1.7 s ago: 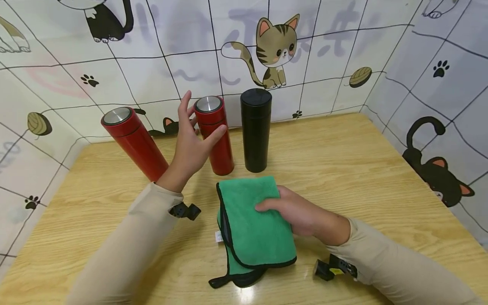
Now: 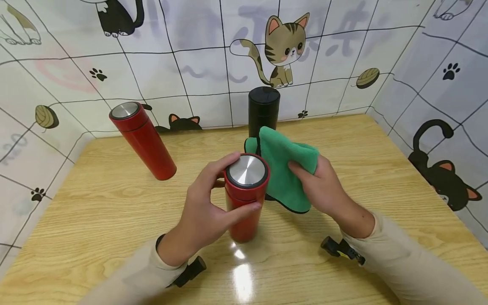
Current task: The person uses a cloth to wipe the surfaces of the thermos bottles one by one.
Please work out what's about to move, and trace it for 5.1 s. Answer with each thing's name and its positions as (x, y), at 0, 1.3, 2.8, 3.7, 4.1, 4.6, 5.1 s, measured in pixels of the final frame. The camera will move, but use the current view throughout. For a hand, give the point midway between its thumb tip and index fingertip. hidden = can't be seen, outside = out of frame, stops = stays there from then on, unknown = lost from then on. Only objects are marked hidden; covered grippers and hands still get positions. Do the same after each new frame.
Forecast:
green cloth with black trim: (284, 170) (281, 189) stops
left hand: (250, 180) (256, 181) (256, 184) (257, 187) (259, 187) (259, 187) (262, 191)
right hand: (289, 153) (271, 179) (272, 182) (276, 181) (278, 179) (277, 180) (274, 182)

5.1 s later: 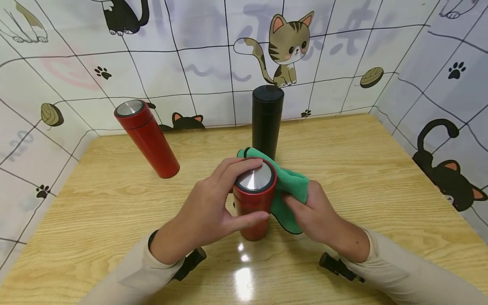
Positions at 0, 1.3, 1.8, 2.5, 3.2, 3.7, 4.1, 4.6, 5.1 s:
right hand: (278, 180) (282, 180) (283, 179) (286, 179) stops

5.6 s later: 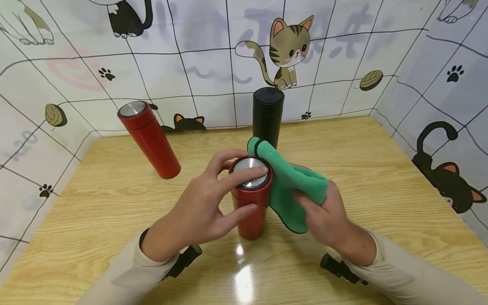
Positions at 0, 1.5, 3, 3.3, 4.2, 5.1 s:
green cloth with black trim: (290, 184) (284, 192) (279, 198) (280, 197) stops
left hand: (263, 189) (254, 192) (252, 186) (255, 190) stops
right hand: (290, 178) (282, 183) (276, 184) stops

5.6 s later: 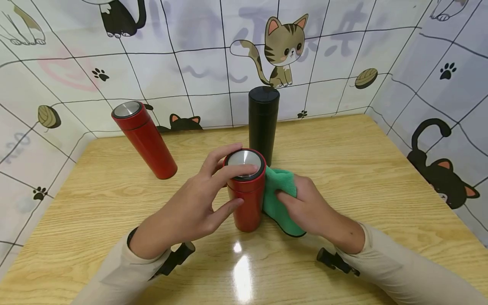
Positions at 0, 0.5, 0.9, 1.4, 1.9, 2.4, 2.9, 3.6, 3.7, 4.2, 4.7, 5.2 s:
red thermos with silver top: (246, 191) (247, 192) (248, 193) (247, 193) (246, 193) (245, 192) (242, 188) (241, 191) (241, 192) (237, 187) stops
green cloth with black trim: (278, 196) (278, 196) (281, 192) (279, 195) (280, 196) (279, 197) (287, 176) (267, 176) (267, 176) (266, 174) stops
left hand: (252, 186) (255, 188) (254, 188) (252, 184) (254, 184) (252, 187) (250, 185) (248, 186) (248, 186) (243, 181) stops
right hand: (273, 179) (272, 181) (274, 178) (273, 180) (271, 179) (271, 179) (287, 168) (275, 182) (275, 180) (271, 181) stops

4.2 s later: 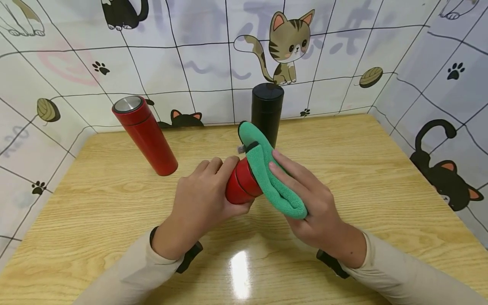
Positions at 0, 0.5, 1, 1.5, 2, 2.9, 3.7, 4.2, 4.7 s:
red thermos with silver top: (239, 186) (241, 188) (239, 187) (240, 187) (244, 185) (220, 179) (208, 152) (192, 126) (195, 130)
green cloth with black trim: (270, 173) (267, 172) (267, 171) (272, 170) (287, 185) (268, 208) (265, 202) (261, 218) (261, 219)
left hand: (245, 179) (248, 182) (246, 180) (250, 183) (252, 180) (226, 170) (218, 141) (198, 112) (199, 114)
right hand: (275, 180) (276, 180) (275, 177) (282, 178) (280, 179) (266, 185) (268, 182) (263, 196) (262, 198)

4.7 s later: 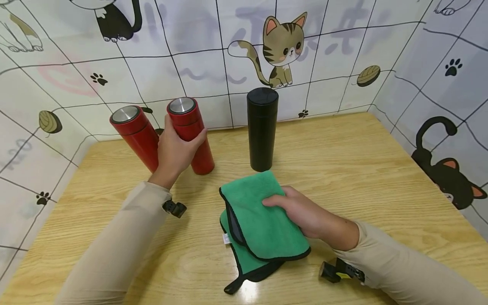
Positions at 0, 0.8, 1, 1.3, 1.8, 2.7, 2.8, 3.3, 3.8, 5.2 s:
green cloth with black trim: (260, 224) (277, 221) (279, 226) (278, 228) (277, 229) (295, 179) (294, 176) (284, 175) (283, 179) (286, 182)
black thermos: (262, 130) (262, 130) (262, 130) (262, 130) (263, 130) (229, 161) (232, 167) (249, 187) (249, 189) (250, 192)
left hand: (196, 120) (200, 131) (237, 136) (254, 118) (265, 120) (233, 155) (235, 161) (252, 185) (252, 188) (253, 190)
right hand: (260, 203) (276, 202) (279, 204) (278, 208) (275, 210) (301, 161) (301, 157) (286, 168) (273, 187) (276, 185)

